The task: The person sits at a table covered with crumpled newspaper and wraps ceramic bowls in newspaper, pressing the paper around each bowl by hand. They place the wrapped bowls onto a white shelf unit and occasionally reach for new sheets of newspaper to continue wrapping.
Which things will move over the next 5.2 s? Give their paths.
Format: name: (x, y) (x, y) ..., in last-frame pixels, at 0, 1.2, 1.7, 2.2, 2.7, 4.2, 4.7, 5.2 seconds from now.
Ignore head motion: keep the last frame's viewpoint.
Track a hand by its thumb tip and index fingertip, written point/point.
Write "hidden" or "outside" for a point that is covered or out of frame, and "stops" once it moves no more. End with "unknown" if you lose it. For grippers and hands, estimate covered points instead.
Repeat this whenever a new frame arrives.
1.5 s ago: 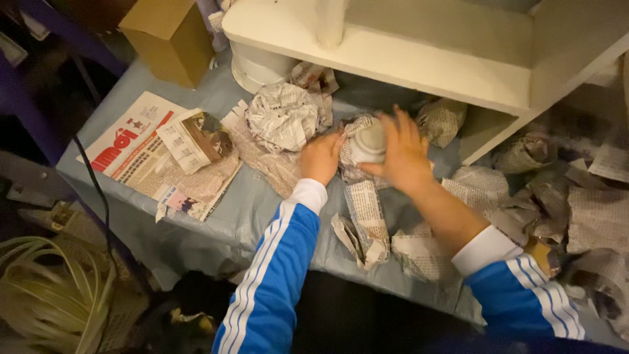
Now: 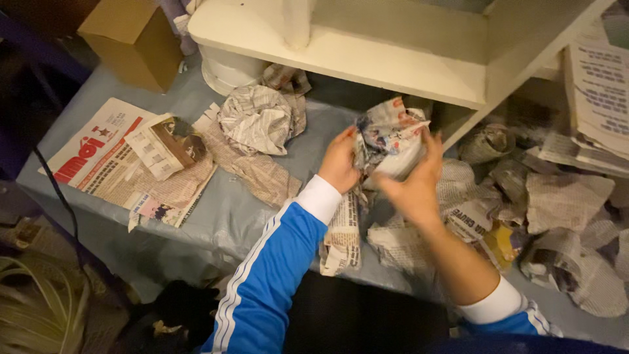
white ceramic bowl with blue pattern: (395, 157) outside outside outside outside outside outside outside
newspaper sheet with blue and green pictures: (599, 93) (599, 93) hidden hidden hidden outside outside outside
crumpled newspaper with red print: (389, 133) (358, 174) (358, 174) (358, 174) (358, 174) (358, 174) hidden hidden
left hand: (376, 127)/(386, 101) outside outside outside outside outside outside outside
right hand: (369, 166)/(431, 113) outside/(600, 308) outside unknown

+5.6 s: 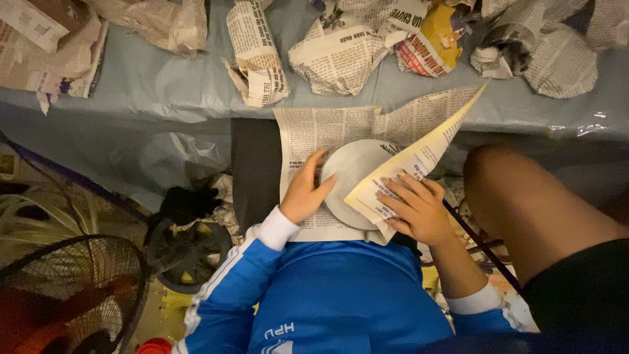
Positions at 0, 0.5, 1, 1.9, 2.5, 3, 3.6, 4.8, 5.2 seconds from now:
white ceramic bowl with blue pattern: (362, 182) (362, 182) (361, 174) (373, 165) (374, 164) (372, 178) (379, 191) stops
newspaper sheet with blue and green pictures: (369, 169) (360, 171) (362, 172) (375, 163) (374, 168) (393, 165) (393, 178) stops
left hand: (335, 180)/(327, 151) (312, 242)/(325, 228) (357, 224)/(362, 217) (363, 206)/(367, 205) (314, 197)/(303, 169) (337, 162)/(350, 139) (330, 284)/(374, 228) (370, 272)/(388, 237) (369, 251)/(389, 250)
right hand: (385, 218)/(382, 195) (393, 207)/(391, 202) (390, 218)/(387, 209) (362, 237)/(355, 234) (382, 219)/(386, 224) (391, 232)/(394, 234) (405, 235)/(405, 235) (401, 235)/(402, 235) (391, 244)/(394, 213)

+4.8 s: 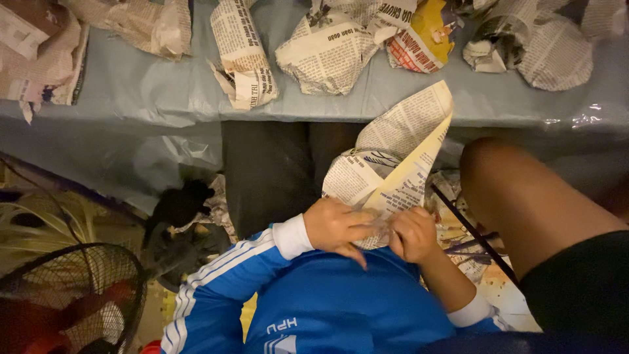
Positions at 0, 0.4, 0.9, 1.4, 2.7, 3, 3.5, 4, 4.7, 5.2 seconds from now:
white ceramic bowl with blue pattern: (371, 189) (370, 189) (365, 190) (364, 210) (360, 204) (391, 192) (371, 202) (360, 227) (351, 228) (339, 226)
newspaper sheet with blue and green pictures: (385, 175) (384, 175) (375, 182) (366, 212) (360, 204) (391, 192) (371, 202) (360, 227) (351, 228) (339, 226)
left hand: (364, 255)/(379, 225) (364, 238)/(380, 236) (353, 247)/(380, 245) (349, 261)/(367, 255) (356, 231)/(342, 217) (342, 189)/(349, 141) (336, 183)/(338, 182) (326, 195)/(324, 215) (351, 215)/(364, 190) (343, 210)/(346, 219)
right hand: (391, 224)/(392, 223) (383, 231)/(383, 205) (407, 148)/(392, 153) (384, 208)/(375, 199) (373, 237)/(382, 226) (439, 188)/(433, 203) (424, 191)/(403, 175) (400, 215)/(398, 179) (377, 198)/(367, 192) (373, 197)/(367, 178)

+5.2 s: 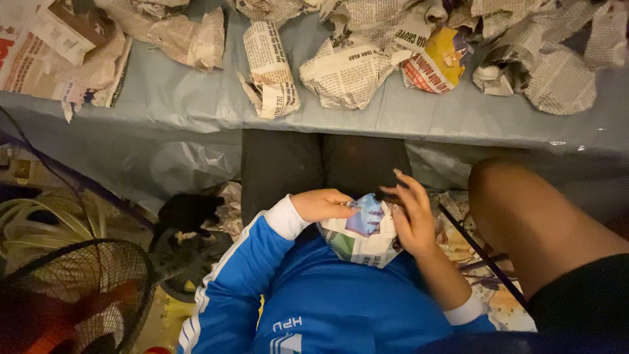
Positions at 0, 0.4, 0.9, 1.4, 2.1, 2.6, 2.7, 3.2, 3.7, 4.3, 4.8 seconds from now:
white ceramic bowl with blue pattern: (361, 231) (361, 231) (364, 228) (351, 215) (380, 193) (373, 197) (375, 198) (376, 206) (371, 208) (364, 211) (359, 202)
newspaper sheet with blue and green pictures: (361, 231) (361, 231) (364, 228) (351, 215) (380, 193) (373, 197) (375, 198) (376, 206) (371, 208) (364, 211) (359, 202)
left hand: (366, 215)/(367, 225) (366, 204)/(368, 209) (364, 203)/(357, 201) (334, 184)/(328, 196) (356, 181)/(362, 145) (377, 212)/(391, 179) (380, 213)/(393, 179) (383, 209)/(401, 179) (385, 220)/(398, 183) (371, 224)/(385, 197) (336, 243)/(350, 222)
right hand: (393, 206)/(388, 187) (375, 214)/(372, 196) (387, 189)/(382, 190) (380, 215)/(382, 194) (378, 222)/(379, 225) (373, 236)/(376, 231) (370, 244)/(376, 233) (367, 216)/(379, 212) (379, 265)/(362, 248) (362, 260)/(352, 237) (355, 251)/(346, 235)

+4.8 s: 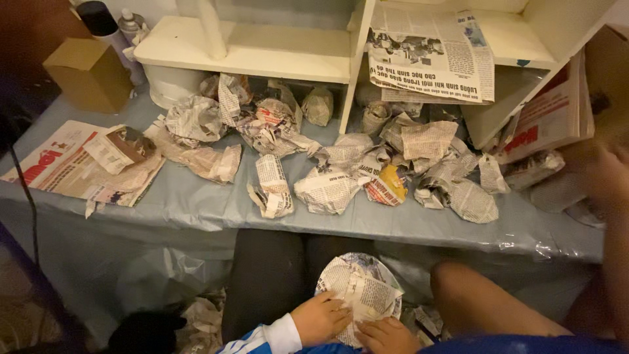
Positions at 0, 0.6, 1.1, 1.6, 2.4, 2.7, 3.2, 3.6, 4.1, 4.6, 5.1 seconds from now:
white ceramic bowl with blue pattern: (359, 295) (359, 284) (361, 262) (367, 275) (372, 285) (371, 283) (372, 287) (370, 284) (370, 282) (370, 274) (370, 259)
newspaper sheet with blue and green pictures: (359, 295) (359, 284) (361, 262) (367, 275) (372, 285) (371, 283) (372, 287) (370, 284) (370, 282) (370, 274) (370, 259)
left hand: (339, 341)/(352, 317) (350, 315)/(360, 305) (362, 277)/(370, 274) (348, 312)/(361, 289) (354, 314)/(360, 299) (354, 310)/(361, 296) (353, 314)/(361, 298) (353, 308)/(360, 295) (352, 316)/(355, 302) (355, 318)/(360, 296) (362, 303)/(366, 284)
right hand: (359, 348)/(350, 330) (532, 89)/(498, 95) (544, 20)/(529, 27) (472, 134)/(468, 130) (359, 283)/(368, 283) (358, 281)/(370, 279) (372, 293)/(375, 288) (368, 291)/(380, 280) (363, 306)/(351, 277) (410, 324)/(407, 294) (381, 297)/(383, 288)

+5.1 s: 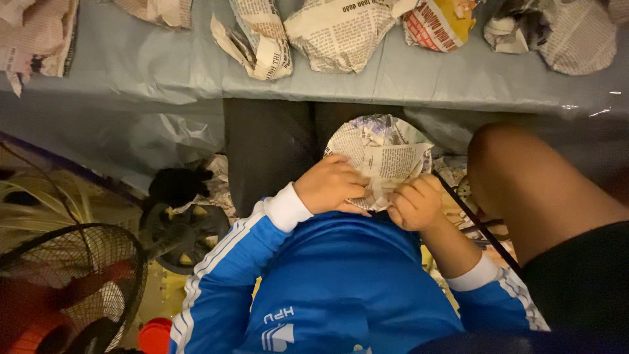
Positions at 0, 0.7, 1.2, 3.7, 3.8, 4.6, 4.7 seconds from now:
white ceramic bowl with blue pattern: (378, 162) (374, 163) (373, 165) (374, 107) (377, 116) (375, 124) (372, 121)
newspaper sheet with blue and green pictures: (378, 162) (374, 163) (373, 165) (374, 107) (377, 116) (375, 124) (372, 121)
left hand: (363, 217)/(370, 195) (371, 208)/(362, 203) (359, 239)/(366, 201) (364, 152)/(347, 146) (370, 158)/(352, 153) (379, 154)/(374, 140) (379, 169)/(383, 137)
right hand: (387, 204)/(390, 193) (440, 163)/(436, 146) (396, 146)/(385, 123) unknown

